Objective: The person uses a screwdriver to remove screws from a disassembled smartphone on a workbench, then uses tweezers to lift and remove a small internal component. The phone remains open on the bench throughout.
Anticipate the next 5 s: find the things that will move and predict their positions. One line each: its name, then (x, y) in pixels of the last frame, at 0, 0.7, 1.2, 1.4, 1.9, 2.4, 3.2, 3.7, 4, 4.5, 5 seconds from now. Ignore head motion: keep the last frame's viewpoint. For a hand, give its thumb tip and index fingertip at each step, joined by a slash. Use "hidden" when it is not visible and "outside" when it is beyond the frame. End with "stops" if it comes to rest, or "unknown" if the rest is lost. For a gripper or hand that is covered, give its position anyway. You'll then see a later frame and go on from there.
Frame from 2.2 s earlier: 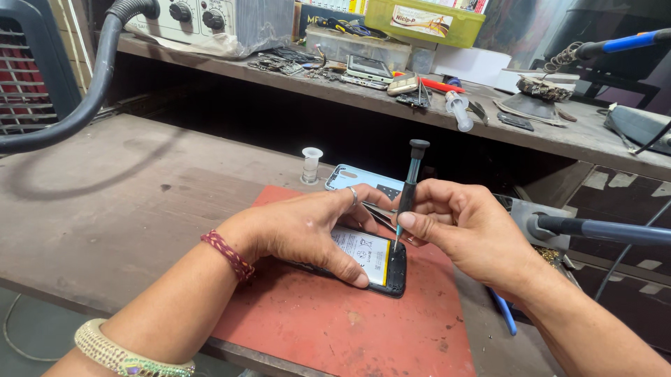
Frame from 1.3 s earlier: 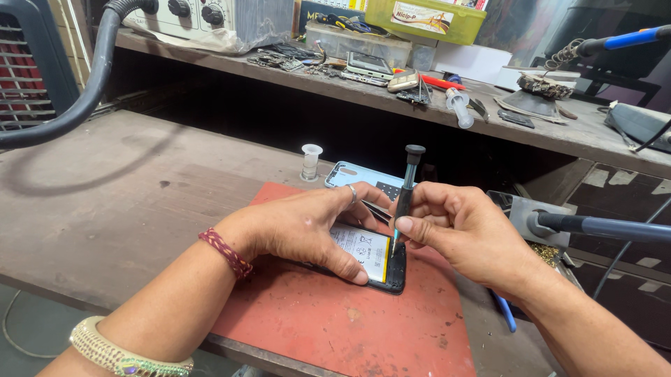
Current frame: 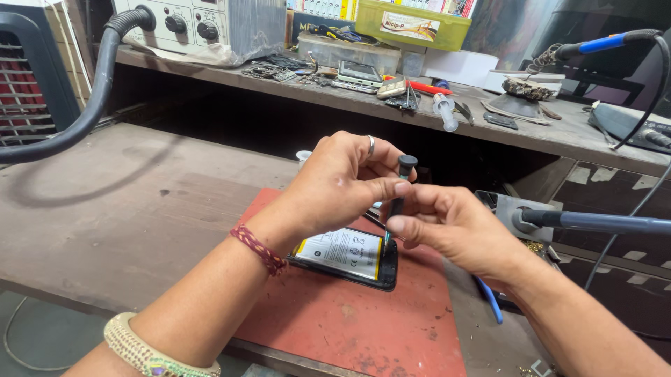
left hand: (403, 184)/(405, 172) (408, 208)/(389, 198) (398, 207)/(392, 196) (395, 208)/(400, 199) (402, 204)/(396, 192) (402, 217)/(407, 192) (412, 195)/(410, 171) (391, 204)/(410, 168) (393, 204)/(395, 170) (407, 210)/(407, 176) (404, 201)/(413, 166)
right hand: (390, 225)/(380, 209) (394, 228)/(388, 221) (390, 225)/(399, 221) (392, 227)/(386, 215) (392, 226)/(388, 216) (393, 228)/(386, 215) (388, 226)/(376, 214) (391, 228)/(377, 213) (388, 225)/(382, 218) stops

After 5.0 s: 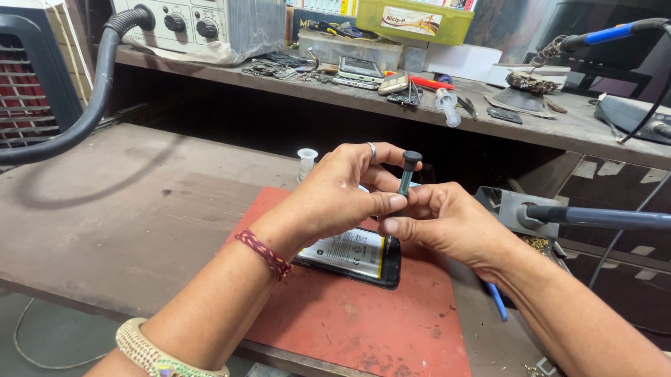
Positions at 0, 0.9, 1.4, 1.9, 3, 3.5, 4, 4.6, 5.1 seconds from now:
black and teal precision screwdriver: (399, 200) (415, 208) (399, 199) (395, 202) (393, 199) (392, 200) (391, 200) (391, 202) (397, 202)
left hand: (406, 199)/(416, 164) (418, 210)/(432, 170) (404, 205)/(403, 141) (396, 198)/(401, 135) (394, 199)/(390, 156) (399, 202)/(390, 159) (392, 196)/(399, 158) (401, 208)/(393, 159) (394, 199)/(398, 160)
right hand: (389, 229)/(381, 218) (391, 241)/(390, 234) (392, 226)/(379, 221) (395, 224)/(381, 220) (387, 219)/(394, 220) (383, 224)/(373, 215) (390, 226)/(371, 210) (385, 231)/(392, 226) (390, 230)/(374, 219)

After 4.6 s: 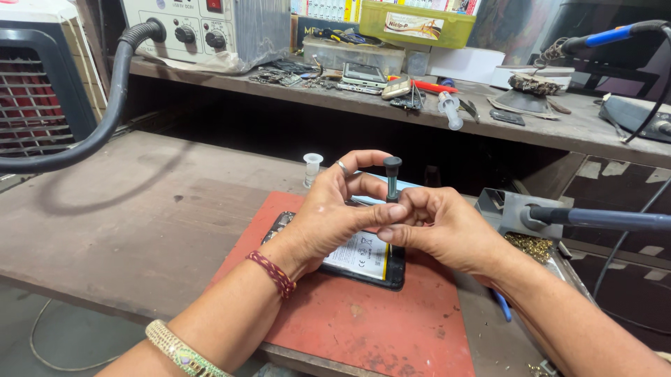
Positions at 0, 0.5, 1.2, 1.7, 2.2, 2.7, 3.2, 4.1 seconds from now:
black and teal precision screwdriver: (391, 205) (397, 205) (392, 204) (392, 203) (399, 202) (396, 204) (396, 204) (407, 189)
left hand: (401, 211)/(393, 163) (393, 203)/(397, 164) (393, 205)/(400, 161) (399, 209)/(395, 164) (401, 207)/(395, 151) (399, 200)/(403, 154) (404, 204)/(397, 148) (378, 176)/(384, 168)
right hand: (386, 234)/(392, 228) (390, 232)/(375, 222) (387, 231)/(372, 220) (386, 238)/(383, 225) (390, 231)/(379, 219) (390, 224)/(374, 214) (389, 226)/(389, 218) (397, 208)/(394, 206)

